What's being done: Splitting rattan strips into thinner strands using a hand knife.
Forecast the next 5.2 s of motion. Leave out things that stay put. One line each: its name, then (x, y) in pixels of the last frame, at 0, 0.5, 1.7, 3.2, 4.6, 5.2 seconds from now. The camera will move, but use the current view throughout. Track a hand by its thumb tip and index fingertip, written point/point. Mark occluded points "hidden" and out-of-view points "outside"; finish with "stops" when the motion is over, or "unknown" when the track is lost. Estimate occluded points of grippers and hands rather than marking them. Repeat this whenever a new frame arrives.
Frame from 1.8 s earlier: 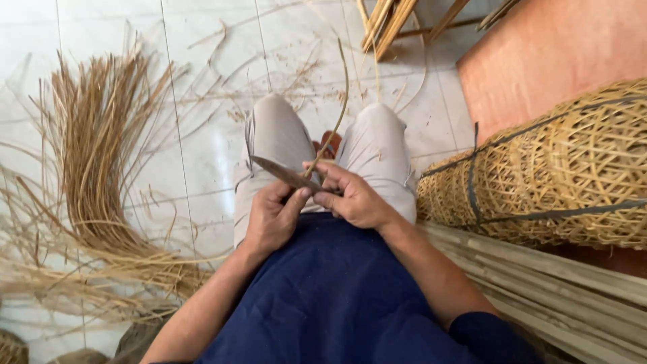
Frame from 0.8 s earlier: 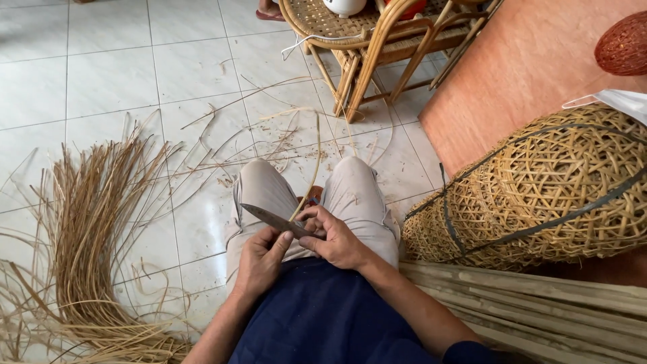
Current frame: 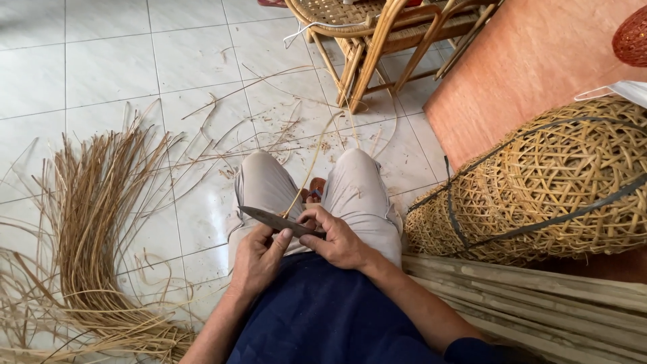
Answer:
black-handled knife: (290, 226) (292, 228) (283, 231) (297, 228) (296, 224) (325, 193)
long thin rattan strip: (287, 213) (287, 216) (280, 220) (277, 215) (283, 227) (278, 229)
left hand: (291, 229)/(290, 237) (298, 238)/(292, 227) (276, 237)/(280, 233) (268, 225)/(270, 227) (279, 236)/(277, 235) (276, 235)/(271, 237)
right hand: (300, 237)/(299, 221) (299, 238)/(291, 217) (292, 243)/(287, 216) (314, 239)/(294, 203) (303, 229)/(286, 210) (328, 201)/(316, 178)

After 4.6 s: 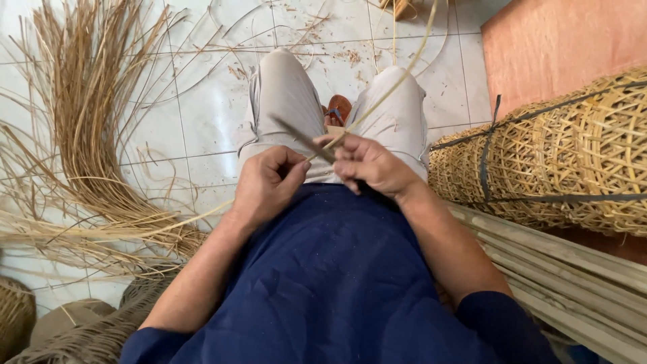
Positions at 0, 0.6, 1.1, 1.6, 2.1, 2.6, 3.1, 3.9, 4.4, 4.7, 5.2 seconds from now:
black-handled knife: (329, 158) (367, 128) (333, 153) (348, 160) (388, 129) (378, 131) (329, 158) (345, 150) (326, 160) (323, 163) (318, 159)
long thin rattan strip: (311, 158) (306, 159) (313, 158) (312, 163) (306, 165) (307, 159) (315, 155) (323, 170) (330, 151) (325, 154) (319, 149)
left hand: (307, 168)/(304, 165) (304, 166)/(297, 167) (312, 167)/(306, 165) (308, 170)/(307, 171) (304, 174)/(300, 172) (304, 167)/(303, 166) (310, 166)/(311, 164) (317, 182)/(316, 180) (331, 157)/(334, 168) (330, 167)/(328, 173) (321, 166)/(320, 166)
right hand: (336, 164)/(320, 139) (368, 137)/(359, 108) (341, 165)/(326, 142) (347, 163)/(339, 142) (383, 125)/(375, 95) (375, 131)/(364, 101) (337, 170)/(324, 145) (351, 159)/(338, 135) (334, 172)/(326, 144) (333, 175)/(323, 147) (328, 174)/(330, 150)

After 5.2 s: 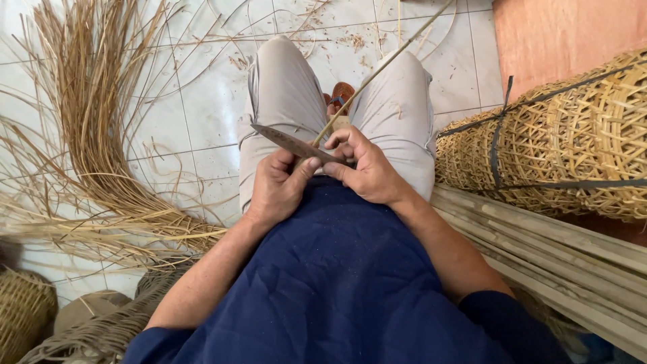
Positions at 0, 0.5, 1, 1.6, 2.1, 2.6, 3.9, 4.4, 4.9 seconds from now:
black-handled knife: (315, 154) (315, 156) (311, 149) (481, 79) (321, 153) (411, 87) (348, 153) (390, 118) (419, 97)
long thin rattan strip: (315, 143) (318, 144) (323, 135) (288, 140) (315, 138) (311, 152) (318, 150) (312, 163) (304, 165)
left hand: (317, 160)/(316, 161) (317, 161)/(316, 169) (311, 157)/(310, 164) (283, 145)/(286, 146) (305, 151)/(307, 154) (308, 162)/(311, 160) (312, 161)/(316, 156) (306, 172)/(309, 172) (298, 174)/(299, 178)
right hand: (326, 168)/(326, 144) (325, 167)/(315, 124) (320, 162)/(304, 129) (484, 70)/(484, 64) (332, 168)/(318, 130) (412, 87)/(400, 58) (352, 153)/(338, 134) (384, 121)/(373, 90) (418, 89)/(409, 57)

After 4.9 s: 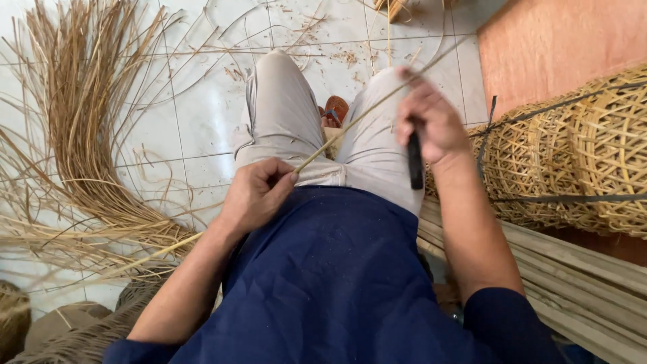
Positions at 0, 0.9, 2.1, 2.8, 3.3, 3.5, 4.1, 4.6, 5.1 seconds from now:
black-handled knife: (410, 106) (325, 163) (370, 140) (325, 160) (329, 159) (326, 159) (323, 159) (316, 160) (314, 162)
long thin rattan strip: (298, 170) (321, 156) (314, 164) (325, 152) (327, 146) (322, 140) (324, 136) (318, 137) (325, 131)
left hand: (292, 178)/(293, 182) (315, 166)/(309, 166) (307, 172)/(309, 176) (313, 169)/(309, 167) (316, 164)/(317, 163) (312, 159)/(319, 164) (325, 163)/(325, 167) (316, 157)/(312, 173) (318, 163)/(316, 172)
right hand: (410, 98)/(401, 67) (337, 175)/(322, 147) (366, 142)/(353, 112) (337, 172)/(323, 152) (340, 169)/(324, 136) (336, 172)/(320, 139) (333, 172)/(327, 129) (325, 174)/(327, 130) (328, 175)/(317, 134)

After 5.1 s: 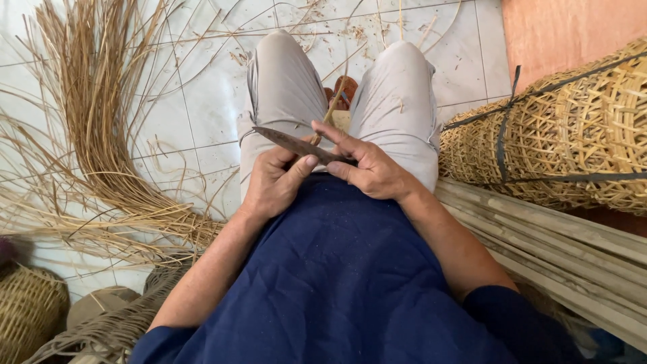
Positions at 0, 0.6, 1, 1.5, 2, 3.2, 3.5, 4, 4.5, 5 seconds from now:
black-handled knife: (315, 153) (416, 97) (335, 146) (377, 114) (368, 135) (381, 117) (327, 153) (348, 129) (345, 143) (315, 158)
long thin rattan strip: (326, 119) (319, 131) (328, 133) (325, 132) (326, 136) (324, 140) (333, 137) (315, 125) (317, 130) (322, 134)
left hand: (318, 154)/(317, 164) (301, 155)/(308, 150) (311, 157)/(316, 150) (304, 159)/(312, 159) (303, 165)/(310, 162) (307, 167)/(306, 168) (313, 159)/(314, 165) (275, 143)/(279, 137) (295, 158)/(295, 162) (297, 161)/(297, 161)
right hand: (330, 165)/(317, 124) (412, 91)/(415, 49) (347, 158)/(328, 126) (374, 112)/(363, 78) (358, 139)/(341, 106) (381, 117)/(366, 86) (338, 165)/(318, 136) (348, 134)/(335, 107) (340, 140)/(324, 113) (327, 169)/(308, 144)

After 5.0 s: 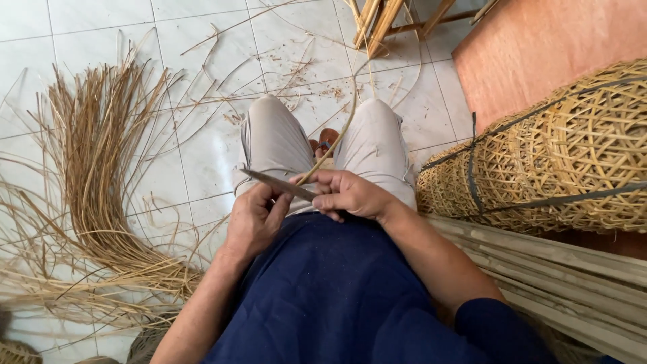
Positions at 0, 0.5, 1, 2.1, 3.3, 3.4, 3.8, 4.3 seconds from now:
black-handled knife: (305, 194) (333, 177) (352, 157) (304, 185) (295, 186) (295, 187) (350, 148) (321, 174)
long thin rattan strip: (310, 172) (306, 173) (304, 173) (309, 163) (307, 154) (306, 157) (300, 172) (313, 158)
left hand: (289, 197)/(289, 197) (295, 197)/(297, 200) (286, 194)/(290, 190) (297, 197)/(302, 192) (292, 186)/(290, 205) (294, 185)/(291, 204) (281, 190)/(285, 191) (292, 184)/(299, 180)
right hand: (316, 203)/(298, 182) (328, 172)/(315, 155) (346, 154)/(333, 124) (313, 193)/(296, 163) (300, 197)/(290, 165) (302, 197)/(287, 170) (343, 140)/(340, 139) (327, 181)/(312, 152)

